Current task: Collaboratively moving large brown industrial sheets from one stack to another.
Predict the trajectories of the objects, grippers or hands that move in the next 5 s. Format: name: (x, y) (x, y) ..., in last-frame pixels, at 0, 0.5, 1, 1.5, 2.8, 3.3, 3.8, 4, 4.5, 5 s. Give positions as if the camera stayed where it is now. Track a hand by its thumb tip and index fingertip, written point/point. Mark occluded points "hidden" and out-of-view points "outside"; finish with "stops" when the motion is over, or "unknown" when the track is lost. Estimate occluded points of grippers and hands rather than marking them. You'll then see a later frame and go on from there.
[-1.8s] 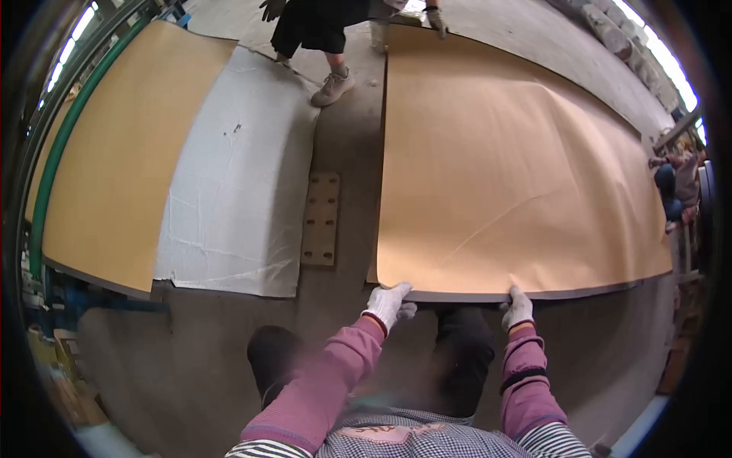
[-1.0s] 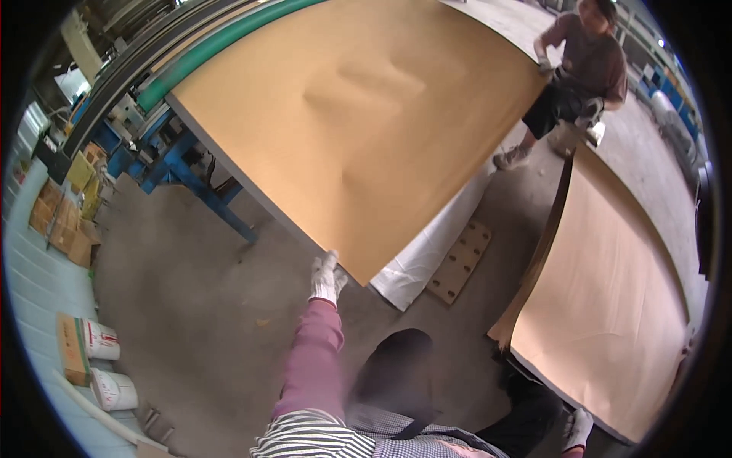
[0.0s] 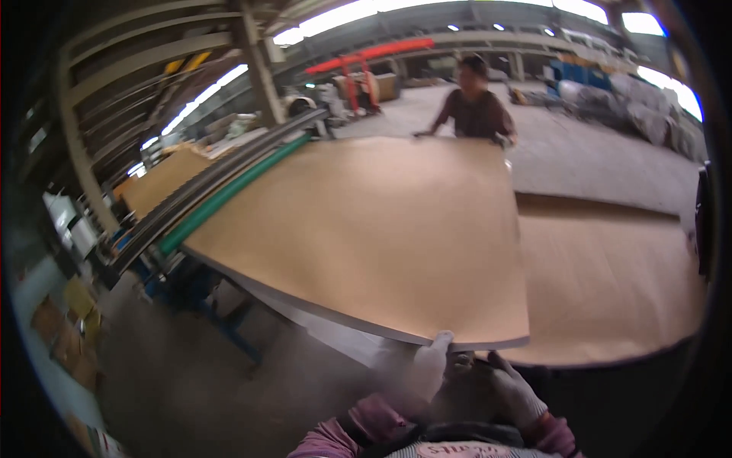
large brown sheet: (372, 229) (442, 246) (485, 238) (511, 241) (514, 210) (510, 215) (570, 249) (593, 256) (562, 287) (565, 288)
left hand: (447, 329)/(458, 334) (499, 350)/(503, 359) (441, 342)/(452, 343) (478, 340)/(493, 344) (315, 270)/(329, 272) (300, 288)/(308, 290) (427, 325)/(430, 328) (489, 335)/(487, 342) (425, 380)/(426, 378) (487, 356)/(485, 354)
right hand: (493, 374)/(484, 354) (508, 343)/(494, 348) (568, 335)/(569, 331) (569, 332)/(565, 338) (680, 184)/(680, 197) unknown

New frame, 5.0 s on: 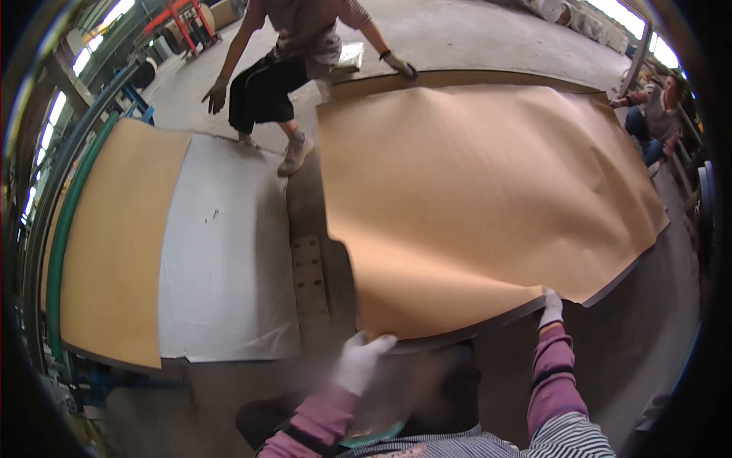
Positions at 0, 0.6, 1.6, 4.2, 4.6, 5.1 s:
large brown sheet: (480, 200) (463, 203) (527, 445) stops
large brown sheet: (120, 246) (120, 246) (94, 306) (111, 264) (112, 251) (193, 189)
left hand: (389, 339)/(387, 330) (377, 332)/(376, 335) (182, 362)/(203, 368) (112, 349)/(124, 339) (113, 337)/(121, 336) (125, 339)/(126, 331)
right hand: (545, 284)/(538, 286) (513, 300)/(512, 304) (407, 369)/(403, 354) unknown

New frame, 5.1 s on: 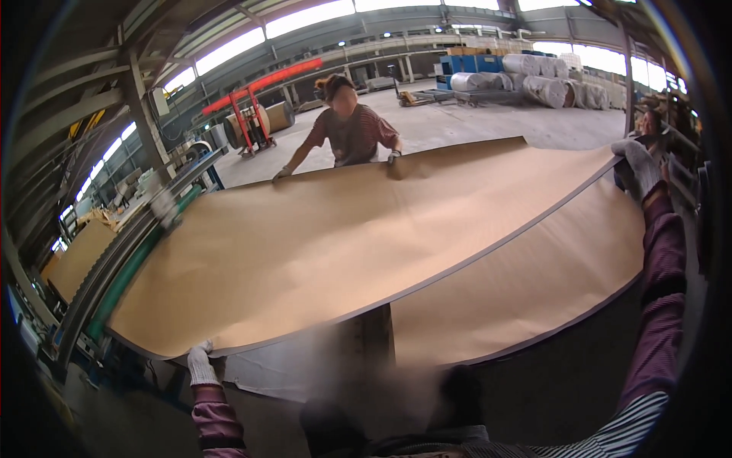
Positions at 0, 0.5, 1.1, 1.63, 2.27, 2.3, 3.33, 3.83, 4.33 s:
large brown sheet: (355, 235) (455, 269) (496, 282) (491, 280) (494, 289) (491, 290) (523, 264) stops
large brown sheet: hidden hidden (329, 225) (329, 225) (329, 225) (329, 225) (239, 282) (359, 277) (335, 288)
left hand: (207, 342)/(207, 339) (306, 351)/(311, 348) (344, 391)/(345, 394) (395, 362)/(392, 374) (404, 370)/(404, 377) (402, 372)/(403, 379) (281, 372)/(287, 378) (340, 377)/(353, 380) (365, 376)/(385, 379)
right hand: (619, 153)/(617, 147) (651, 233)/(642, 234) (560, 327)/(555, 328) (535, 336)/(533, 338) (520, 351)/(520, 355) (519, 351)/(519, 356) (437, 380)/(436, 386) (386, 403)/(378, 399) (431, 367)/(431, 366)

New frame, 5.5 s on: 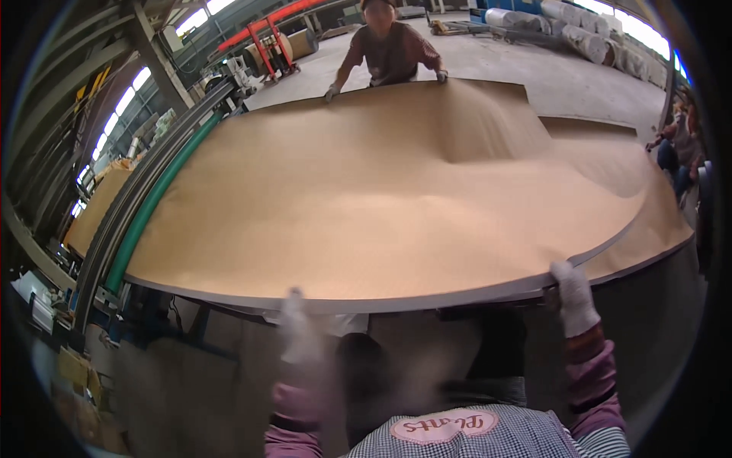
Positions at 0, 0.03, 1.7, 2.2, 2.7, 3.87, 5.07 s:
large brown sheet: (355, 200) (352, 200) (520, 155) (549, 171) (537, 202) (499, 211) (652, 216)
large brown sheet: hidden hidden hidden (186, 195) (186, 195) (186, 195) (302, 197)
left hand: (297, 286)/(313, 282) (275, 286)/(289, 283) (279, 268)/(286, 265) (494, 291)/(493, 291) (378, 334)/(379, 332) (336, 317)/(328, 321) (355, 305)/(355, 316)

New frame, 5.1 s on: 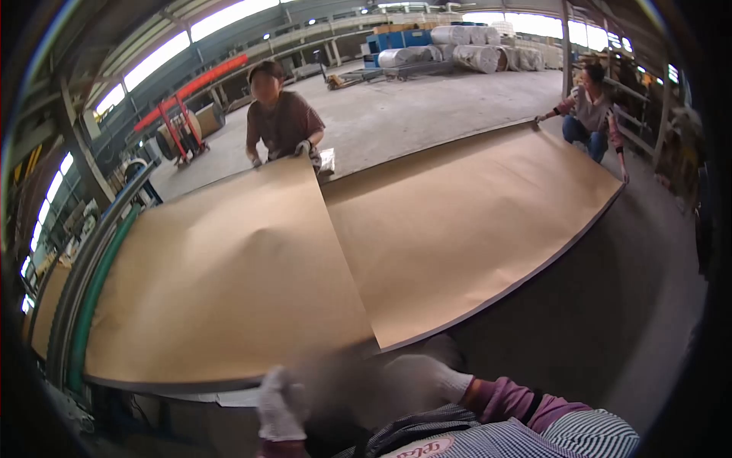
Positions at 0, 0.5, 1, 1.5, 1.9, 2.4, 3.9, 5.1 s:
large brown sheet: (223, 281) (268, 289) (270, 276) (283, 284) (338, 247) (408, 233) (398, 216) (376, 238)
left hand: (283, 369)/(286, 378) (362, 356)/(372, 352) (340, 368)/(349, 367) (322, 358)/(344, 352) (209, 385)/(220, 375) (225, 384)/(235, 379) (388, 333)/(398, 326) (371, 353)/(374, 360)
right hand: (394, 376)/(389, 372) (377, 341)/(376, 341) (464, 309)/(456, 315) (472, 296)/(475, 298) (544, 176)/(545, 197) (584, 129)/(585, 142) (469, 300)/(477, 288) (473, 308)/(473, 311)

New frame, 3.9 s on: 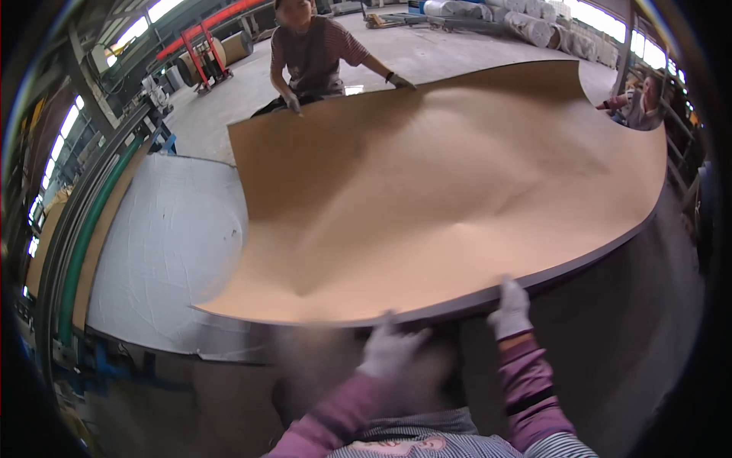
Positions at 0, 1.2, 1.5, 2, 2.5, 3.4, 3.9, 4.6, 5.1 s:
large brown sheet: (440, 195) (413, 206) (437, 210) (401, 209) (533, 253) stops
large brown sheet: (105, 229) (105, 229) (105, 229) (131, 269) (151, 235) (214, 282) (282, 270) (347, 234) (203, 251)
left hand: (392, 321)/(405, 313) (368, 329)/(369, 339) (231, 353)/(226, 355) (214, 359)/(220, 355) (214, 340)/(226, 337) (249, 349)/(281, 344) (323, 350)/(341, 358) (313, 359)/(332, 359) (161, 328)/(168, 333)
right hand: (486, 296)/(497, 283) (485, 300)/(485, 303) (496, 296)/(494, 300) (459, 292)/(460, 296) (391, 355)/(384, 343) (415, 329)/(407, 331) (432, 333)/(417, 342) (446, 313)/(446, 313) (598, 213)/(586, 211)

